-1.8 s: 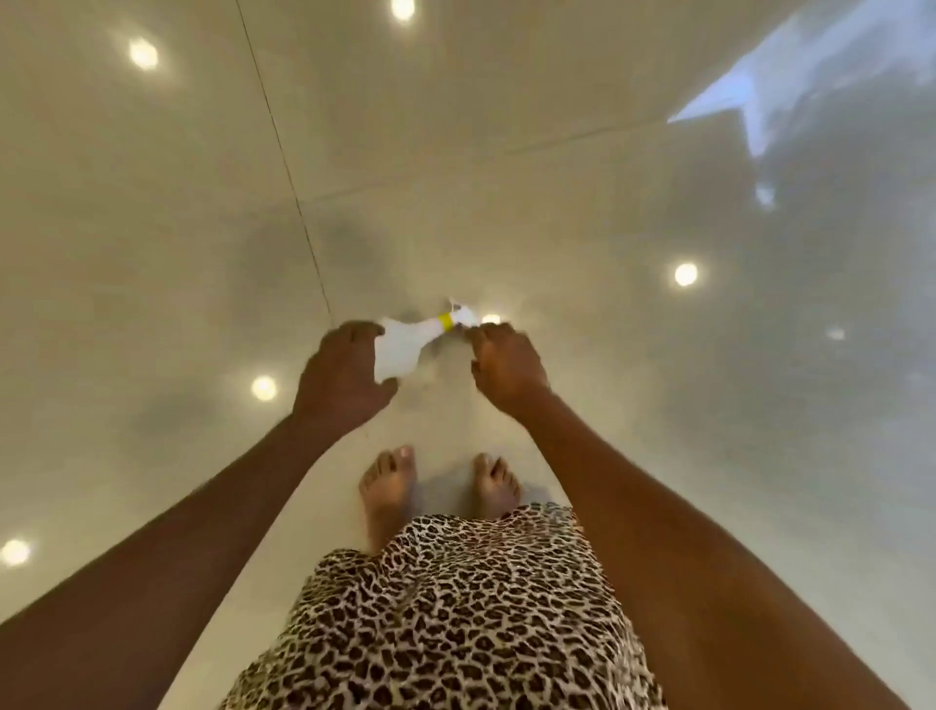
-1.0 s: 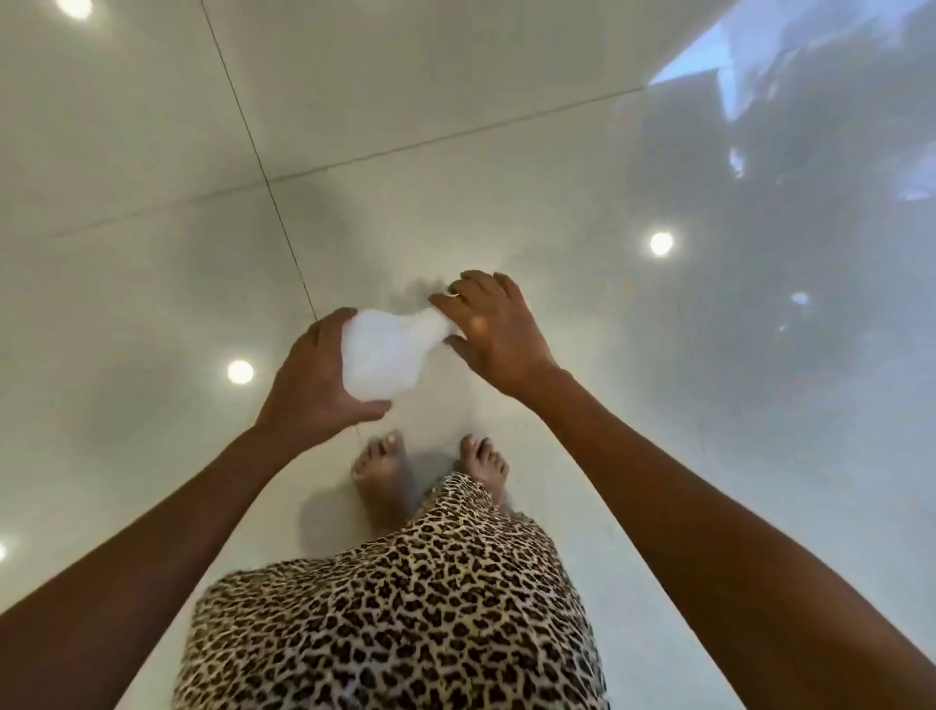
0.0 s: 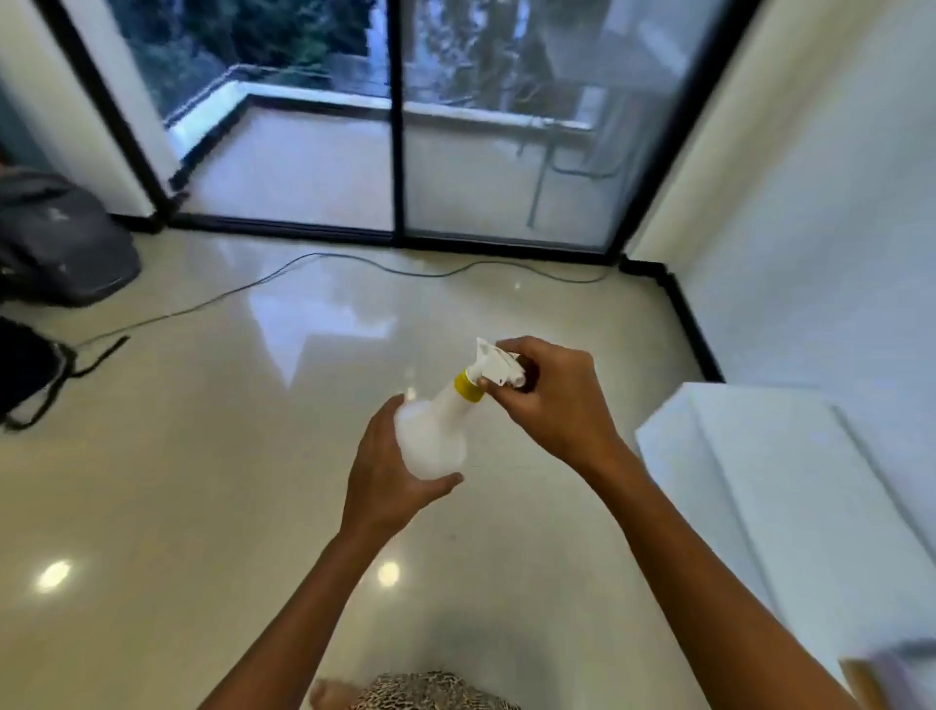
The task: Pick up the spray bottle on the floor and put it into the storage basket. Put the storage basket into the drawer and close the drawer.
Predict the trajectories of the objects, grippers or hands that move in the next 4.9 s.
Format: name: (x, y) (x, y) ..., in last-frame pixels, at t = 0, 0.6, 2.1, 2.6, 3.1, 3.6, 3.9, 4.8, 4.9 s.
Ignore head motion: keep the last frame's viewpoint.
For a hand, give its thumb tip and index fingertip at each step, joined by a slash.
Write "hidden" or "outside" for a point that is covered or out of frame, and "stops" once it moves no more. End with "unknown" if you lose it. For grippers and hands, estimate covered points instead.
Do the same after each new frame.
white spray bottle with white trigger and yellow collar: (446, 417) outside outside outside outside outside outside outside outside
gray plastic storage basket: (895, 676) (895, 676) (895, 676) (895, 676) (895, 676) (895, 676) (895, 676) outside outside
left hand: (484, 488)/(423, 400) outside outside outside outside outside outside outside outside
right hand: (499, 389)/(508, 357) outside outside outside outside outside outside outside outside

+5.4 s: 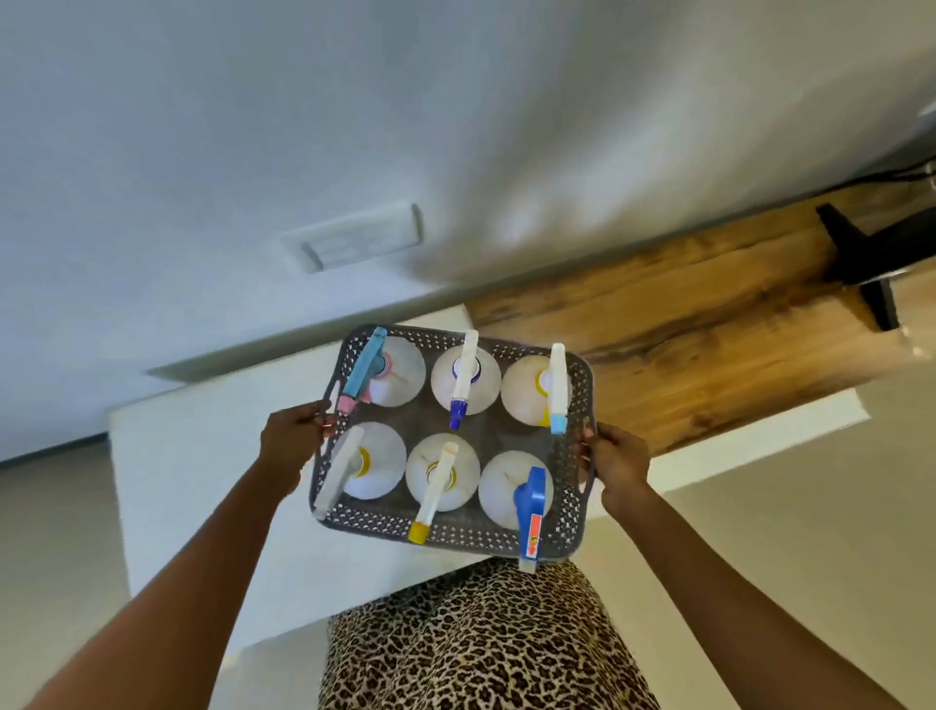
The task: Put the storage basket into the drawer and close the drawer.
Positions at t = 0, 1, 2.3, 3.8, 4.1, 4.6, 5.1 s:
white spray bottle with white trigger and yellow collar: (364, 461) (257, 567) (256, 521) stops
gray plastic storage basket: (455, 442) (336, 502) (344, 465) stops
white cabinet drawer: hidden hidden (370, 621) (371, 584) (362, 628) (362, 628) (370, 625)
left hand: (308, 441)/(320, 421) (204, 567)/(204, 540) outside (307, 627)/(354, 597) (304, 657)/(354, 621) (354, 697)/(322, 670) (362, 704)/(320, 659)
right hand: (581, 436)/(573, 433) (430, 466)/(424, 456) (476, 649)/(461, 655) (466, 559)/(428, 562) (455, 590)/(430, 597) (382, 694)/(385, 654) (386, 685)/(389, 634)

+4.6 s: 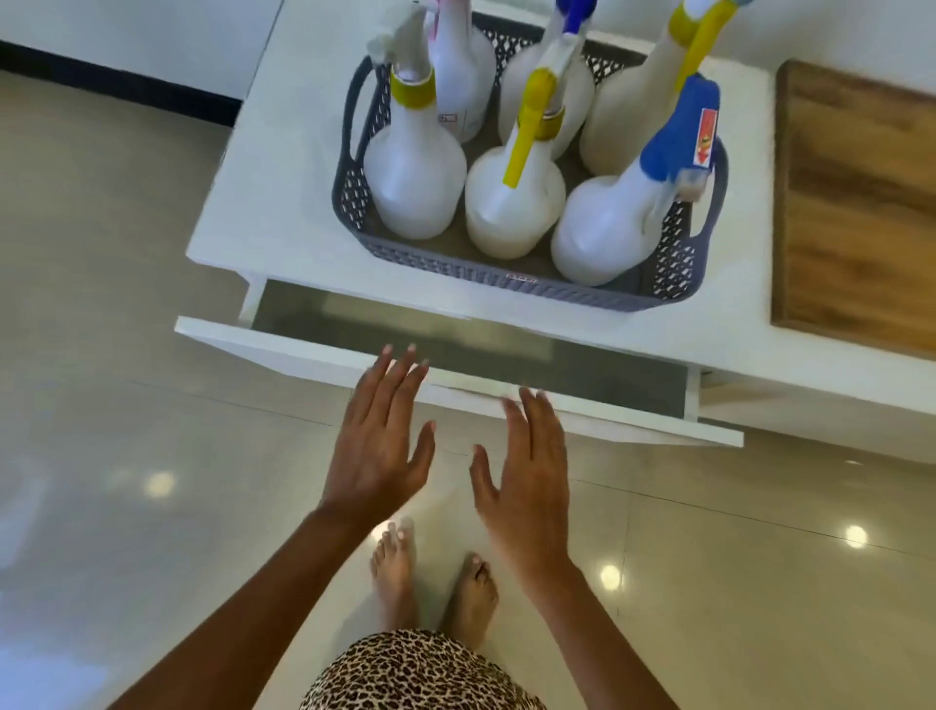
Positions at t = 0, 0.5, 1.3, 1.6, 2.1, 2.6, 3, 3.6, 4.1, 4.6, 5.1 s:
white spray bottle with white trigger and yellow collar: (414, 154) (414, 154) (414, 154) (414, 154) (414, 154) (414, 154) (414, 154) (386, 225) (301, 476) (322, 534) (364, 491)
gray plastic storage basket: (526, 183) (526, 183) (526, 183) (526, 183) (526, 183) (526, 183) (518, 188) (512, 224) (462, 449) (449, 505) (451, 465)
white cabinet drawer: (465, 369) (468, 376) (445, 474) (443, 490) (442, 498) stops
left hand: (441, 418)/(420, 358) (424, 452)/(408, 361) outside/(357, 598) outside/(351, 627) outside/(351, 606) (344, 247)/(311, 189) (348, 100)/(366, 113) (327, 149)/(336, 137) (215, 405)/(242, 380) (266, 474)/(281, 456) (333, 455)/(335, 439)
right hand: (475, 437)/(503, 391) (471, 442)/(506, 383) (405, 709)/(463, 623) outside/(462, 650) outside/(466, 625) (670, 312)/(687, 296) (721, 178)/(704, 184) (712, 226)/(702, 220) (691, 480)/(677, 459) (622, 535)/(612, 517) (572, 489)/(569, 482)

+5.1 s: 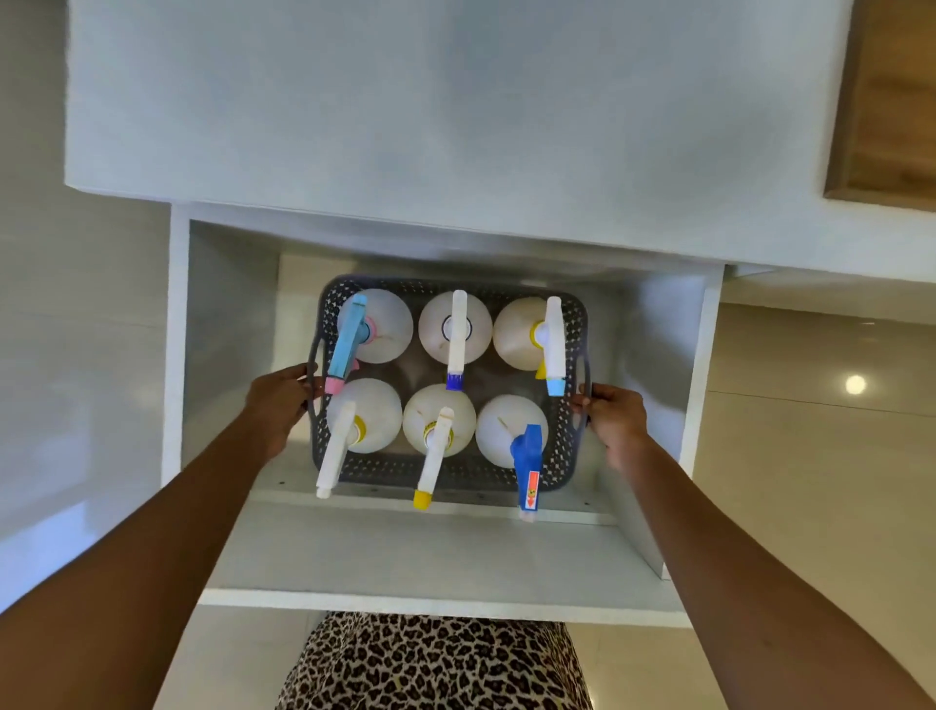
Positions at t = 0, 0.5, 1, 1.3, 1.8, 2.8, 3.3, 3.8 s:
white cabinet drawer: (436, 425) (436, 425) (436, 425) (436, 425) (438, 426) (445, 336) (451, 275) (446, 249)
left hand: (317, 392)/(318, 373) (324, 376)/(329, 357) (311, 439)/(328, 433) (348, 556)/(337, 510) (350, 683)/(360, 601) (384, 488)/(367, 408) (395, 368)/(379, 274) (333, 210)/(345, 126)
right hand: (576, 399)/(573, 391) (559, 393)/(559, 389) (570, 416)/(567, 428) (531, 519)/(546, 482) (442, 674)/(478, 605) (464, 485)/(495, 422) (484, 370)/(507, 291) (546, 249)/(556, 157)

